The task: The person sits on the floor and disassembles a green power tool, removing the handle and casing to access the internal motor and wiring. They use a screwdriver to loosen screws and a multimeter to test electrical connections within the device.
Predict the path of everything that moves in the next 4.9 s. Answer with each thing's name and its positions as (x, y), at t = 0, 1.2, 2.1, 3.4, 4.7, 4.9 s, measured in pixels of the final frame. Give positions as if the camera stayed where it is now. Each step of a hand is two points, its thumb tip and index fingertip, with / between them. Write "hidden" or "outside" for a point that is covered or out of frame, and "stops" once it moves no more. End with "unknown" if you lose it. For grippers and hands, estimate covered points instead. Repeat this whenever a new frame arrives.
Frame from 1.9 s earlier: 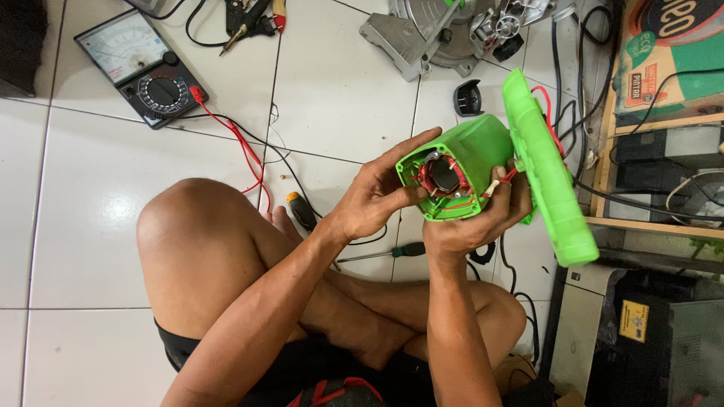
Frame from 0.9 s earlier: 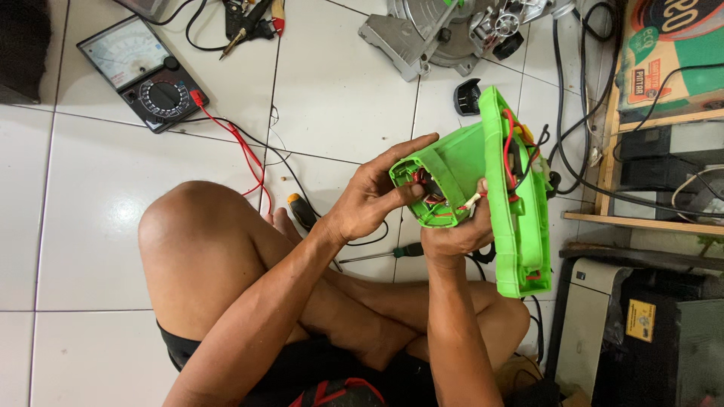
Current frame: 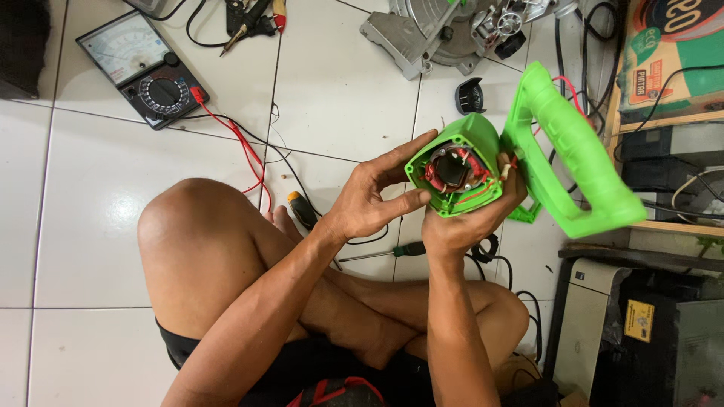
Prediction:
right hand: (443, 170)/(506, 156) (412, 178)/(500, 153) (424, 161)/(500, 151) (432, 166)/(500, 155) stops

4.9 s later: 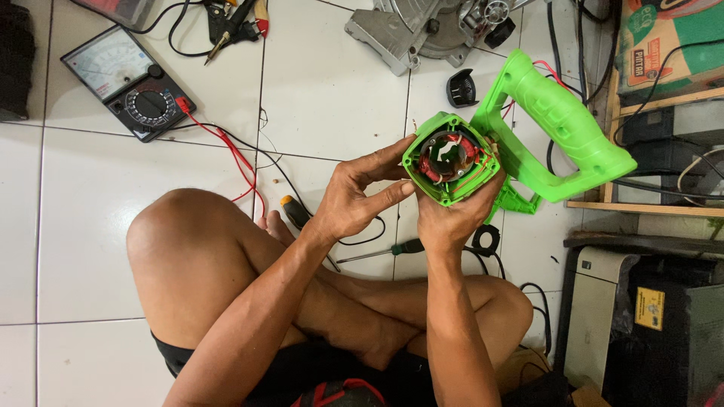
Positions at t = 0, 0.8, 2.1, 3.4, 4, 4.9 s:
green power tool motor housing with handle: (483, 148) (458, 155) (470, 164) (441, 166) (444, 165) (448, 156)
left hand: (413, 189)/(412, 139) (421, 196)/(403, 127) (404, 177)/(401, 124) (374, 148)/(372, 131) (369, 150)/(363, 126) (388, 141)/(386, 132)
right hand: (418, 162)/(486, 148) (403, 167)/(462, 153) (410, 188)/(467, 159) (395, 179)/(443, 160) (394, 185)/(445, 163) (387, 179)/(446, 151)

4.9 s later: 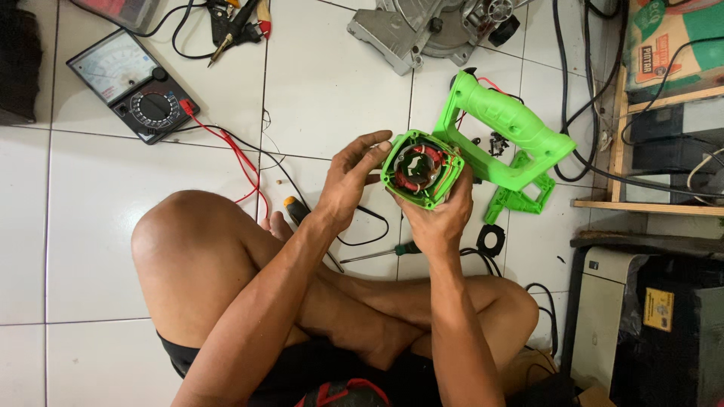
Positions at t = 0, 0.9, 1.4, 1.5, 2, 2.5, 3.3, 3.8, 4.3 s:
green power tool motor housing with handle: (450, 156) (439, 163) (423, 167) (424, 167) (435, 167) (449, 179) (449, 184) (455, 189) (455, 186)
left hand: (389, 142)/(388, 133) (402, 188)/(404, 141) (391, 179)/(396, 140) (389, 177)/(394, 140) (396, 184)/(399, 141) (404, 212)/(423, 141) (406, 194)/(424, 141) (412, 215)/(431, 147) (411, 211)/(428, 144)
right hand: (389, 180)/(448, 151) (396, 184)/(447, 162) (391, 180)/(427, 161) (393, 179)/(427, 161) (393, 184)/(436, 164) (441, 195)/(460, 175) (429, 193)/(460, 176) (429, 200)/(467, 188) (426, 194)/(469, 187)

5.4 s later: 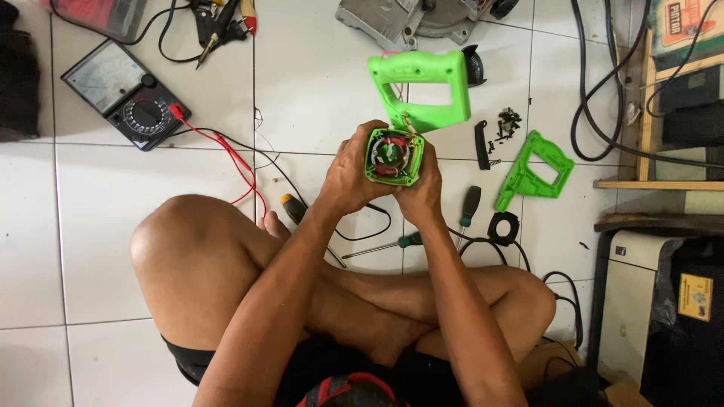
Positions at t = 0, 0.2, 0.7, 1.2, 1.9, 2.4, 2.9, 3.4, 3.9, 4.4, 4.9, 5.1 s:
green power tool motor housing with handle: (403, 138) (398, 137) (400, 140) (405, 147) (404, 147) (403, 146) (384, 133) (376, 136) (372, 139) (366, 140) (370, 141) (380, 143)
left hand: (402, 191)/(386, 125) (400, 188)/(381, 126) (401, 193)/(386, 132) (403, 192)/(396, 134) (402, 194)/(391, 137) (399, 193)/(390, 134) (403, 165)/(373, 128) (376, 119)/(371, 136) (353, 117)/(376, 141) (345, 116)/(379, 141) (371, 125)/(365, 138) (404, 152)/(366, 129)
right hand: (386, 172)/(411, 135) (383, 174)/(406, 135) (383, 174)/(408, 137) (389, 173)/(415, 144) (387, 183)/(420, 149) (388, 186)/(417, 154) (382, 186)/(404, 162) (386, 202)/(401, 190) (382, 200)/(388, 188) (376, 201)/(384, 173) (433, 209)/(440, 205) (424, 227)/(443, 233)

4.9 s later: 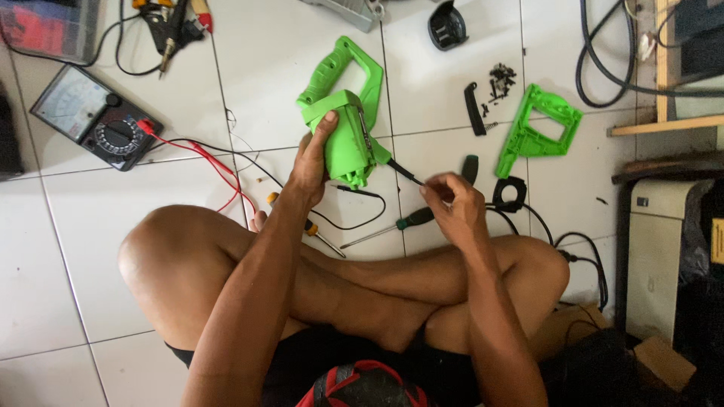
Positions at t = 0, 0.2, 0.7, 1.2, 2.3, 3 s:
green power tool motor housing with handle: (342, 127) (351, 127) (371, 127) (378, 136) stops
screwdriver with green and black handle: (399, 225) (402, 226) (404, 227) (431, 197) (390, 222) (386, 223)
left hand: (335, 111)/(339, 124) (374, 134)/(337, 114) (388, 180)/(356, 128) (390, 187)/(364, 131) (382, 188)/(364, 132) (387, 194)/(363, 132)
right hand: (422, 188)/(428, 183) (416, 208)/(438, 211) (415, 199)/(431, 199) (458, 180)/(482, 180) (398, 195)/(417, 193) (483, 160)/(511, 138)

